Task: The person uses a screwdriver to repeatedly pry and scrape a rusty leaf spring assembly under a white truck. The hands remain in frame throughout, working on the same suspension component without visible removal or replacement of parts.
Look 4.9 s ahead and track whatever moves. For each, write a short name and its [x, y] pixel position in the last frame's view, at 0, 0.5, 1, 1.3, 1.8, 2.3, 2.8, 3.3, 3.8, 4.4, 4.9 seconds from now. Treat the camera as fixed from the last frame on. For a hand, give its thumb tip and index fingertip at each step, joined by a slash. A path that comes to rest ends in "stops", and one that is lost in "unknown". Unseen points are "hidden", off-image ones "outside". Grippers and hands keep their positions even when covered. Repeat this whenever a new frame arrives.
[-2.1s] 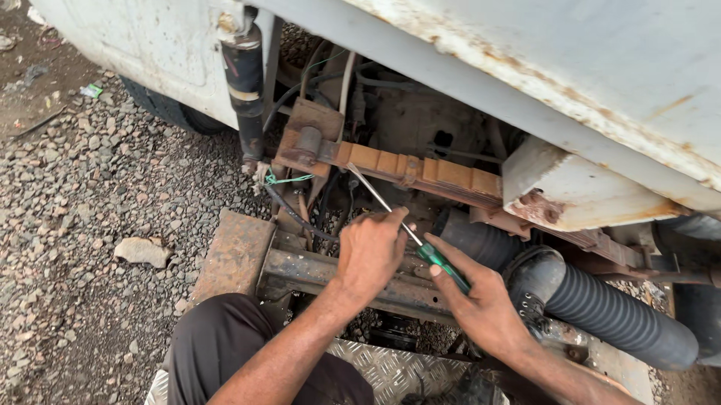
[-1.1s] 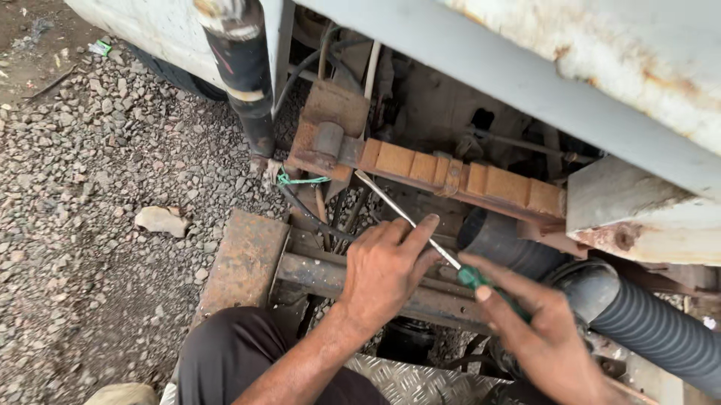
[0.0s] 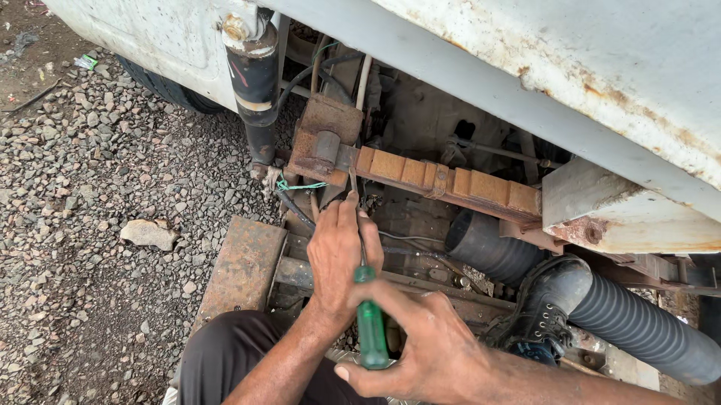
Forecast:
green-handled screwdriver: [363, 256] [351, 257] [347, 251] [344, 246] [352, 238] [353, 245] [353, 228] [356, 234] [356, 238] [367, 234] [407, 248]
left hand: [360, 217]/[354, 195] [352, 219]/[351, 201] [348, 215]/[348, 197] [348, 211]/[348, 191] [356, 201]/[353, 183] [354, 207]/[352, 188] [355, 196]/[351, 191] [357, 199]/[352, 186] [353, 201]/[346, 182] [363, 201]/[350, 186] [392, 222]/[379, 218]
right hand: [350, 370]/[354, 300] [334, 377]/[332, 300] [322, 370]/[329, 296] [321, 360]/[327, 289] [334, 341]/[332, 279] [337, 354]/[333, 279] [345, 336]/[340, 275] [357, 344]/[342, 281] [355, 342]/[341, 277] [387, 327]/[360, 274] [435, 306]/[413, 270]

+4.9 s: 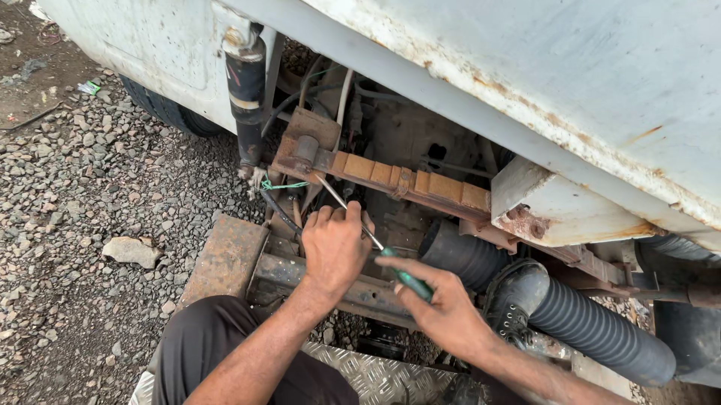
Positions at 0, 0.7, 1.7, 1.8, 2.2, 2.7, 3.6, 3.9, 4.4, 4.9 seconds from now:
green-handled screwdriver: [377, 244] [373, 231] [363, 216] [366, 221] [392, 261] [464, 253] [650, 361] [592, 368] [384, 271] [385, 282]
left hand: [365, 221]/[353, 218] [357, 202]/[345, 207] [345, 196]/[340, 193] [344, 199]/[342, 192] [386, 222]/[393, 204] [379, 195]/[367, 152] [368, 204]/[368, 194] [367, 205]/[366, 194] [375, 211]/[369, 192] [393, 241]/[398, 232]
right hand: [402, 295]/[382, 264] [396, 269]/[388, 225] [386, 241]/[373, 219] [385, 246]/[375, 217] [398, 306]/[397, 305] [473, 287]/[477, 296] outside/[657, 393] outside [393, 274]/[375, 269] [388, 291]/[370, 310]

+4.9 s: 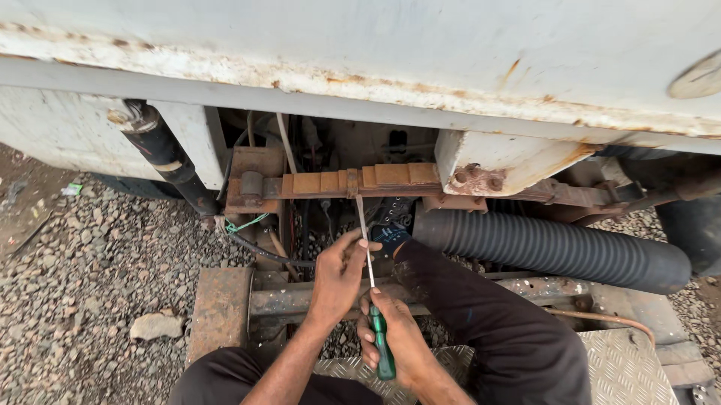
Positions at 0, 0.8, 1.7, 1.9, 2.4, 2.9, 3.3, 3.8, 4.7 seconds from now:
green-handled screwdriver: [371, 281] [358, 283] [352, 274] [351, 258] [359, 252] [359, 243] [366, 243] [355, 266] [338, 294]
left hand: [365, 240]/[369, 230] [356, 237]/[365, 229] [351, 230]/[367, 229] [351, 217]/[368, 218] [356, 207]/[371, 216] [357, 206]/[371, 218] [358, 205]/[371, 220] [351, 219]/[363, 235] [329, 270]/[341, 276]
right hand: [377, 288]/[365, 312] [367, 284]/[355, 307] [356, 276]/[342, 295] [356, 262]/[344, 281] [360, 250]/[349, 267] [363, 247]/[353, 264] [371, 247]/[364, 265] [358, 267]/[351, 291] [340, 316]/[333, 308]

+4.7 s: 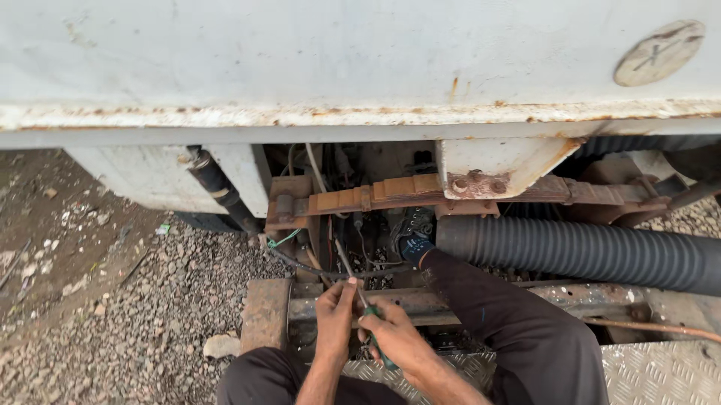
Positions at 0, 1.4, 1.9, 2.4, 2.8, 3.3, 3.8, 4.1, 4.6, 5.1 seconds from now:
green-handled screwdriver: [363, 299] hidden hidden [381, 279] [357, 267] [359, 279] [357, 283] [359, 283] [358, 278] [353, 274]

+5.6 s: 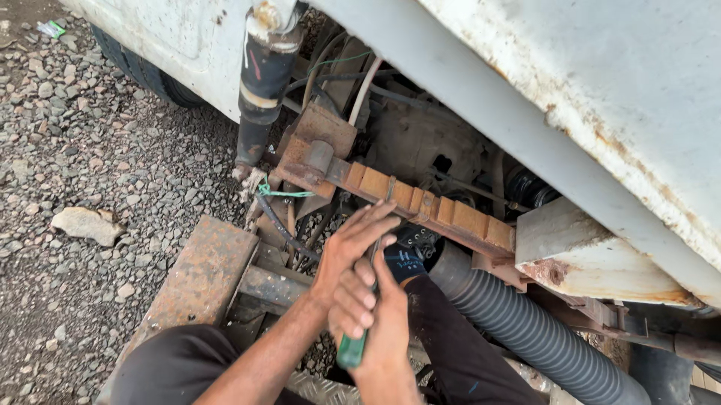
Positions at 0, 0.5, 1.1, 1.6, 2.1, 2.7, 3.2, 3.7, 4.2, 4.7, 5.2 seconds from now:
green-handled screwdriver: [370, 266] [379, 261] [373, 290] [373, 293] [368, 292] [372, 272] [371, 266] [369, 277] [373, 273] [375, 267] [384, 266]
left hand: [388, 248]/[397, 219] [386, 242]/[396, 216] [385, 266]/[389, 239] [387, 263]/[388, 241] [384, 264]/[385, 243] [377, 257]/[382, 228] [376, 254]/[381, 224] [376, 262]/[378, 231] [377, 251]/[385, 220] [382, 253]/[387, 220] [382, 258]/[395, 217]
right hand: [384, 252]/[373, 281] [389, 253]/[384, 280] [389, 269]/[377, 303] [388, 273]/[379, 307] [381, 281]/[374, 314] [382, 262]/[377, 292] [383, 261]/[377, 291] [381, 267]/[376, 297] [387, 257]/[377, 287] [389, 255]/[379, 287] [395, 259]/[387, 285]

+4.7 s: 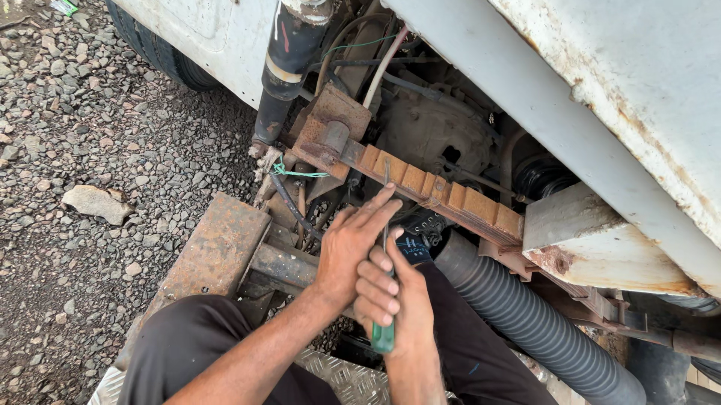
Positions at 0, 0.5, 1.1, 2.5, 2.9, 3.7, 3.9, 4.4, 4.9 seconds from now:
green-handled screwdriver: [384, 249] [393, 248] [390, 244] [404, 247] [371, 258] [358, 252] [354, 253] [362, 262] [366, 261]
left hand: [392, 235]/[398, 203] [391, 241]/[406, 201] [387, 242]/[407, 204] [330, 198]/[345, 201] [326, 204]/[338, 204] [345, 208]/[357, 217] [352, 208]/[363, 221] [362, 211]/[374, 212] [371, 207]/[382, 219]
right hand: [398, 238]/[388, 268] [404, 243]/[396, 267] [400, 242]/[394, 265] [393, 262]/[367, 276] [364, 266]/[344, 280] [357, 260]/[336, 278] [355, 260]/[332, 273] [371, 258]/[352, 279] [375, 253]/[364, 282]

